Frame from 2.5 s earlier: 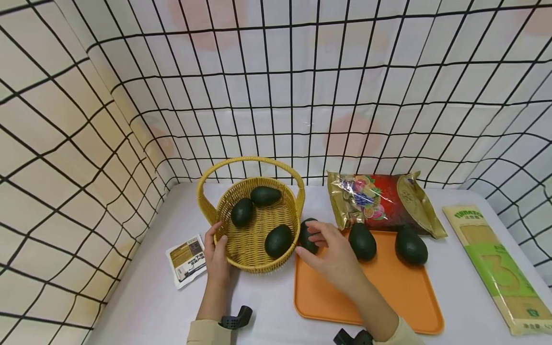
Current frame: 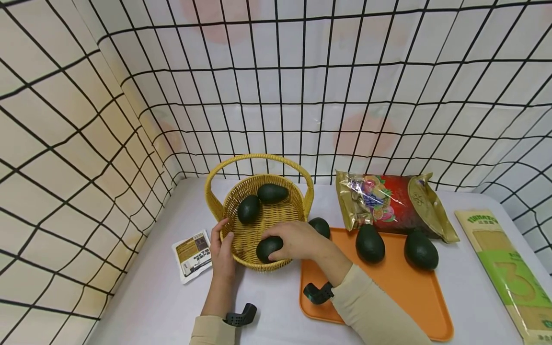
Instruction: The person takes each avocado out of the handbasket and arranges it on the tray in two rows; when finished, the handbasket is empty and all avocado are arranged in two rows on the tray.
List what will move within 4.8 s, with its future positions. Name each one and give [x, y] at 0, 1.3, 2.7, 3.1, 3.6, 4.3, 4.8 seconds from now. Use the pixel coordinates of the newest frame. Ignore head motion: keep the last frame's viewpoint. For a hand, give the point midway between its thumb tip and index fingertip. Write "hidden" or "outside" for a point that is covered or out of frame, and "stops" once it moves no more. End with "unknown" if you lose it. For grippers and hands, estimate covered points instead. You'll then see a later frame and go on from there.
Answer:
dark green avocado: [271, 249] [279, 228] [329, 255] [331, 271] [321, 285] [312, 292] [313, 288]
right hand: [268, 248] [280, 226] [329, 248] [332, 260] [322, 271] [313, 275] [315, 274]

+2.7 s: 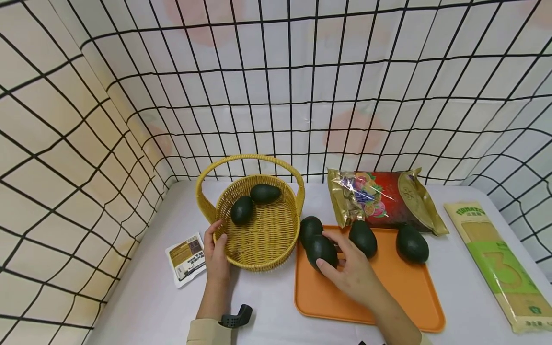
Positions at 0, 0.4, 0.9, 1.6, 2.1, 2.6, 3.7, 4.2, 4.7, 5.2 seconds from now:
dark green avocado: [322, 253] [324, 269] [315, 283] [307, 290] [307, 286] stops
right hand: [321, 246] [325, 258] [315, 268] [307, 273] [309, 272] [311, 270] [277, 230] [262, 210] [262, 196] [261, 193]

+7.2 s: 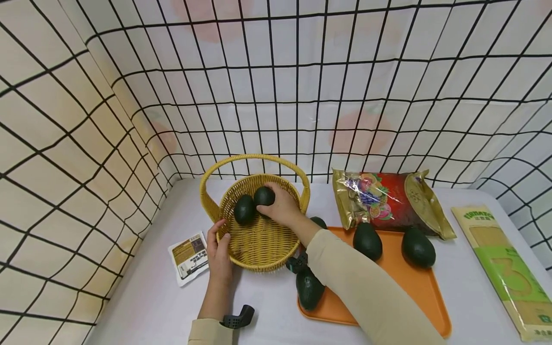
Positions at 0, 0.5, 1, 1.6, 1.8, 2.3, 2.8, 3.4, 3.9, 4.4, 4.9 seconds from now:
dark green avocado: [265, 197] [265, 197] [263, 213] [275, 232] [283, 238] [308, 251] [334, 267] [362, 285] [369, 294] stops
right hand: [264, 194] [263, 193] [261, 207] [274, 226] [281, 231] [305, 244] [332, 259] [359, 273] [365, 280] stops

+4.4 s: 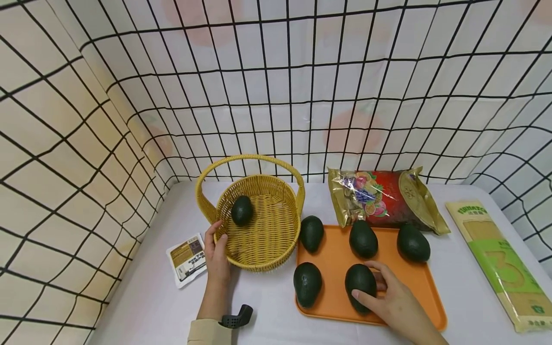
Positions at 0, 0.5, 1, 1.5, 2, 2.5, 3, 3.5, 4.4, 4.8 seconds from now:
right hand: [360, 274] [361, 274] [361, 273] [371, 263] [358, 257] [317, 250] [278, 238] [259, 226] [248, 205] [250, 201]

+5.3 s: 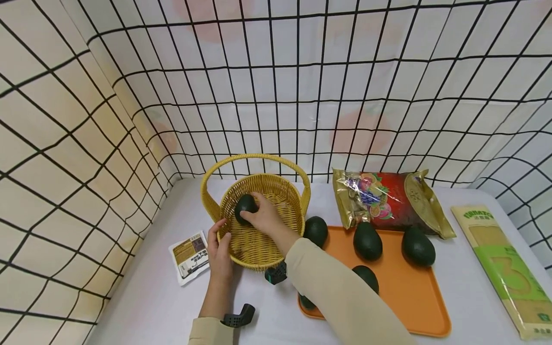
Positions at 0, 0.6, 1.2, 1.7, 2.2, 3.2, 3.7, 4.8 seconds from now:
dark green avocado: [246, 210] [245, 210] [247, 207] [248, 201] [252, 196] [262, 213] [276, 228] [333, 248]
right hand: [251, 201] [248, 204] [250, 201] [251, 196] [257, 191] [266, 208] [279, 224] [337, 243]

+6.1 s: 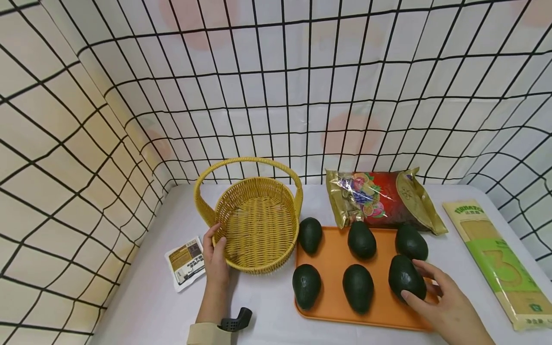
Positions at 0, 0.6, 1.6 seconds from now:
dark green avocado: [407, 280] [425, 293] [432, 299]
right hand: [408, 271] [422, 289] [426, 292]

